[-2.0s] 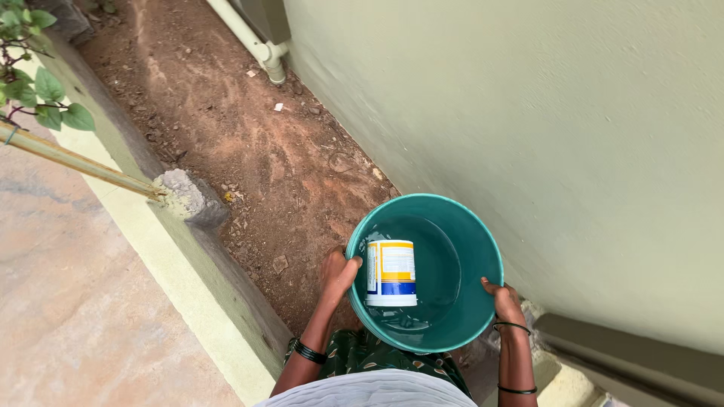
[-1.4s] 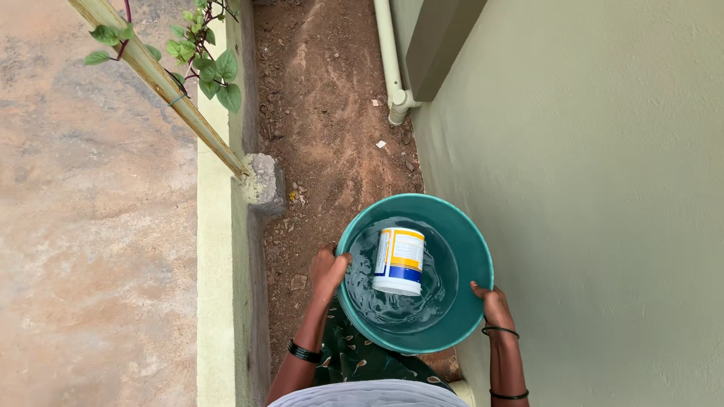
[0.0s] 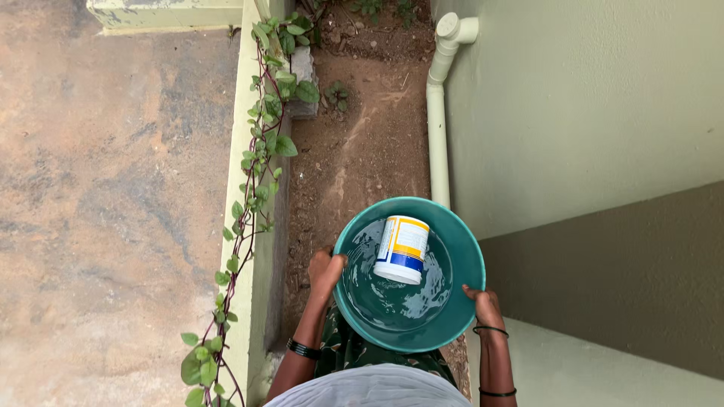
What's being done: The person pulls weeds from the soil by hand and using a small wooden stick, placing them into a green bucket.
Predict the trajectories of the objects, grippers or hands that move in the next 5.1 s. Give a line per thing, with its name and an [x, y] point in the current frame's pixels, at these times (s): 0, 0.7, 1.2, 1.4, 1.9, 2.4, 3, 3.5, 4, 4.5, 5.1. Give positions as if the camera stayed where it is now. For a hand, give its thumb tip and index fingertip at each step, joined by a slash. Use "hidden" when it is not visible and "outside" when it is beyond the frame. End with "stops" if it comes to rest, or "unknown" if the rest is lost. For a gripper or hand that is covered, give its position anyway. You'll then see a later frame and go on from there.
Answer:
green plastic bucket: [408, 274] [366, 222] [365, 187] [362, 171] [356, 148] [359, 138] [373, 119] [376, 115] [379, 112] [375, 108] [375, 108]
small white tub with blue and yellow label: [402, 249] [373, 221] [371, 198] [366, 184] [365, 164] [357, 160] [377, 138] [376, 139] [381, 139] [381, 127] [378, 130]
left hand: [343, 262]/[337, 256] [310, 202]/[308, 197] [317, 169]/[317, 172] [318, 153]/[316, 157] [323, 132]/[321, 130] [329, 119]/[328, 121] [352, 100]/[351, 95] [356, 93]/[357, 90] [363, 90]/[364, 87] [366, 92]/[368, 88] [360, 98]/[365, 101]
right hand: [466, 287]/[465, 288] [417, 238]/[422, 239] [406, 200]/[411, 204] [400, 183]/[405, 187] [386, 158]/[391, 161] [381, 145]/[385, 149] [386, 132]/[388, 135] [386, 131]/[390, 133] [389, 126]/[393, 129] [384, 112]/[395, 115] [378, 118]/[375, 121]

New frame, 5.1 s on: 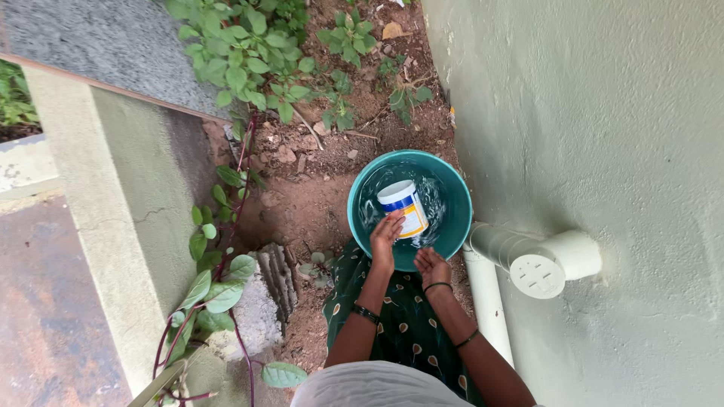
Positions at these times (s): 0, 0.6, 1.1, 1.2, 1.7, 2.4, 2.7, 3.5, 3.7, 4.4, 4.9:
green plastic bucket: [409, 210] [408, 206] [427, 193] [427, 195] [421, 195] [422, 194] [422, 194] [422, 194] [422, 194] [422, 194] [406, 172]
small white tub with blue and yellow label: [404, 208] [404, 200] [416, 199] [417, 200] [404, 198] [406, 210] stops
left hand: [389, 218]/[397, 212] [378, 207]/[401, 198] [385, 210]/[410, 204] [387, 210]/[410, 203] [390, 212]/[412, 207] [372, 219]/[393, 217] [390, 268]/[396, 265] [368, 113]/[377, 115] [352, 82]/[357, 80] [294, 138]/[295, 146] [261, 105]/[266, 118]
right hand: [431, 244]/[423, 245] [411, 255]/[414, 249] [449, 237]/[452, 234] [449, 239]/[452, 237] [440, 235]/[444, 237] [445, 220]/[429, 221] [475, 165]/[454, 161] [488, 24]/[434, 9] [489, 17]/[435, 11] [448, 37]/[414, 48] [394, 124]/[396, 141]

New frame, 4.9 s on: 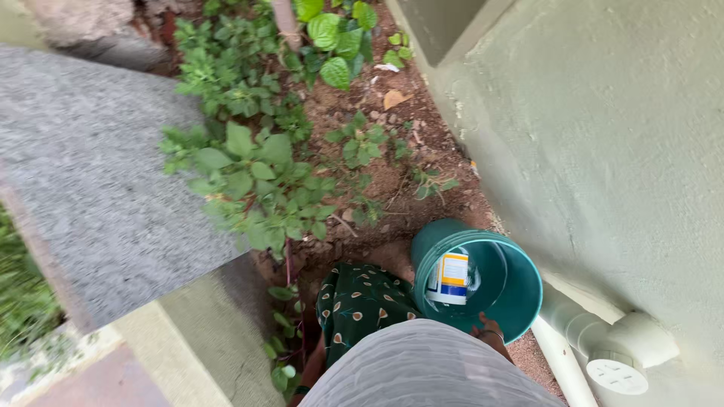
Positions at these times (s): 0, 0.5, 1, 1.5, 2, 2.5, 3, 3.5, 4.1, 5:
green plastic bucket: [476, 283] [488, 271] [503, 267] [513, 271] [507, 285] stops
left hand: [353, 321]/[357, 321] [356, 275]/[350, 273] [351, 249]/[350, 243] [432, 218]/[419, 215] [440, 233]/[448, 235] [411, 241]/[418, 239] [411, 241]/[416, 241] [397, 275]/[406, 265] [389, 227]/[392, 221] [332, 219]/[347, 211]
right hand: [481, 304]/[484, 312] [493, 293]/[504, 306] [534, 283]/[552, 294] [549, 292]/[557, 305] [480, 260]/[472, 247] [450, 247]/[435, 239] [446, 243]/[433, 235] [450, 246]/[437, 239] [416, 218]/[405, 216] [368, 238]/[363, 221]

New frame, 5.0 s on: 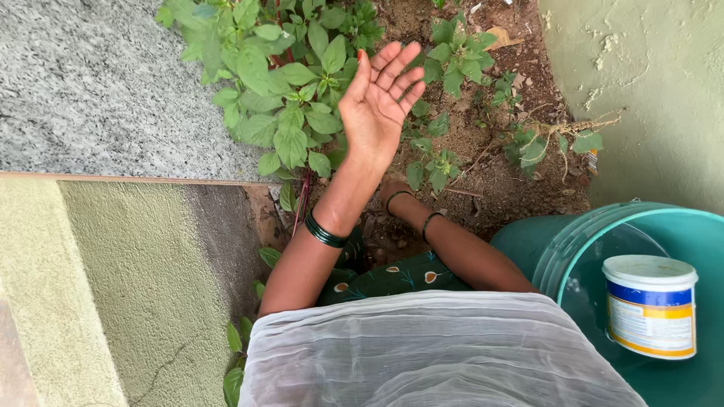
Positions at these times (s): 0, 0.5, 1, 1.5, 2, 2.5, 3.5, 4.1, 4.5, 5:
small wooden stick: hidden [472, 130] [517, 123] [491, 126] [479, 127] [468, 120] [460, 119] [449, 125] [457, 126] [469, 121]
small leafy weed sprigs: [432, 162] [432, 162] [432, 162] [405, 157] [406, 151] [393, 143] [391, 144] [395, 141] [401, 140] [405, 138]
left hand: [361, 57]/[397, 50] [441, 102]/[451, 82] [469, 133]/[477, 116] [424, 198]/[415, 181] [397, 194]/[391, 180] [382, 175]/[381, 163] [379, 174]/[377, 171] [379, 176]/[377, 171] [388, 182]/[383, 172] [393, 171]/[396, 163]
right hand: [390, 202]/[389, 178] [481, 108]/[486, 102] [500, 121]/[500, 118] [478, 119]/[480, 113] [465, 126]/[465, 121] [463, 118]/[457, 113] [458, 114]/[457, 109] [452, 119]/[449, 115] [454, 119]/[452, 115] [461, 120]/[460, 118]

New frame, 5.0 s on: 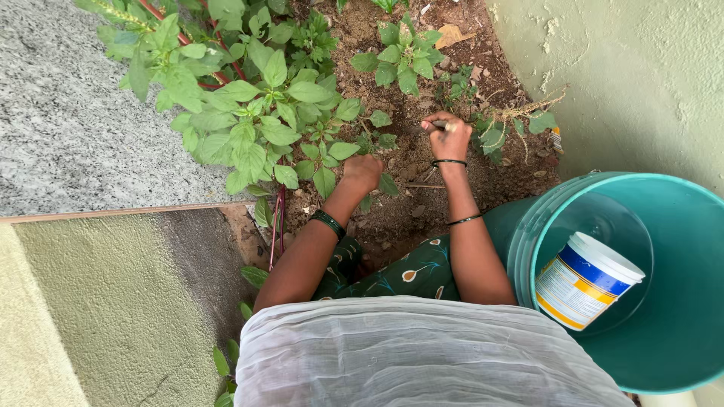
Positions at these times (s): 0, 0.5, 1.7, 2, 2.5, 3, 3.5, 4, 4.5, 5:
small wooden stick: [436, 124] [448, 127] [448, 125] [464, 98] [445, 90] [376, 65] [367, 79] [359, 92] [352, 104] [344, 108]
small leafy weed sprigs: [379, 147] [376, 150] [386, 150] [385, 157] [380, 172] [394, 195] [419, 178] [416, 175] [406, 169] [406, 169]
left hand: [370, 180]/[372, 173] [366, 181]/[368, 174] [370, 159]/[376, 146] [365, 156]/[377, 144] [370, 157]/[380, 151] [405, 184]/[396, 188] [421, 195]/[420, 166] [413, 192]/[418, 151] [364, 163]/[380, 140] [300, 117]/[301, 83]
right hand: [427, 124]/[427, 122] [442, 122]/[443, 120] [440, 116]/[441, 122] [456, 96]/[456, 95] [437, 96]/[431, 99] [378, 75]/[383, 82] [361, 102]/[357, 96] [336, 110]/[338, 97] [344, 115]/[341, 99] [340, 106]/[340, 106]

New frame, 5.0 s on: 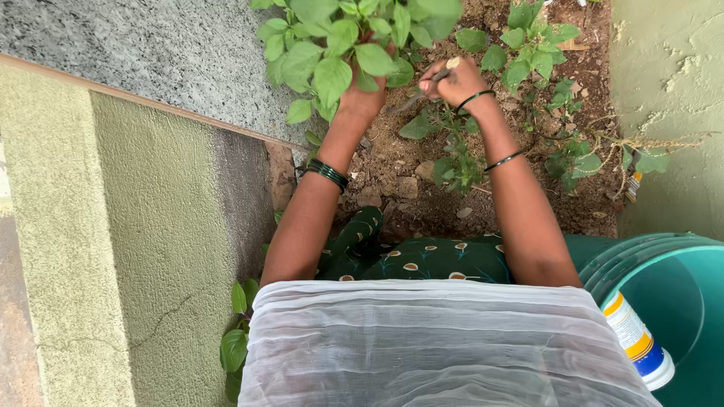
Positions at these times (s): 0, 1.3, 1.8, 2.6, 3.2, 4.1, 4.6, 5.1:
small wooden stick: [427, 86] [519, 62] [556, 61] [559, 80] [544, 101] [469, 163] stops
left hand: [375, 78]/[392, 44] [424, 157]/[442, 139] [441, 189]/[467, 181] [467, 143]/[467, 129] [502, 101]/[484, 102] [493, 95]/[500, 89] [491, 95]/[496, 92] [488, 97]/[495, 95]
right hand: [424, 82]/[423, 82] [514, 48]/[518, 56] [520, 68]/[535, 73] [545, 79]/[535, 82] [532, 106]/[522, 102] [534, 121]/[522, 116] [519, 87]/[521, 86] [524, 86]/[523, 92]

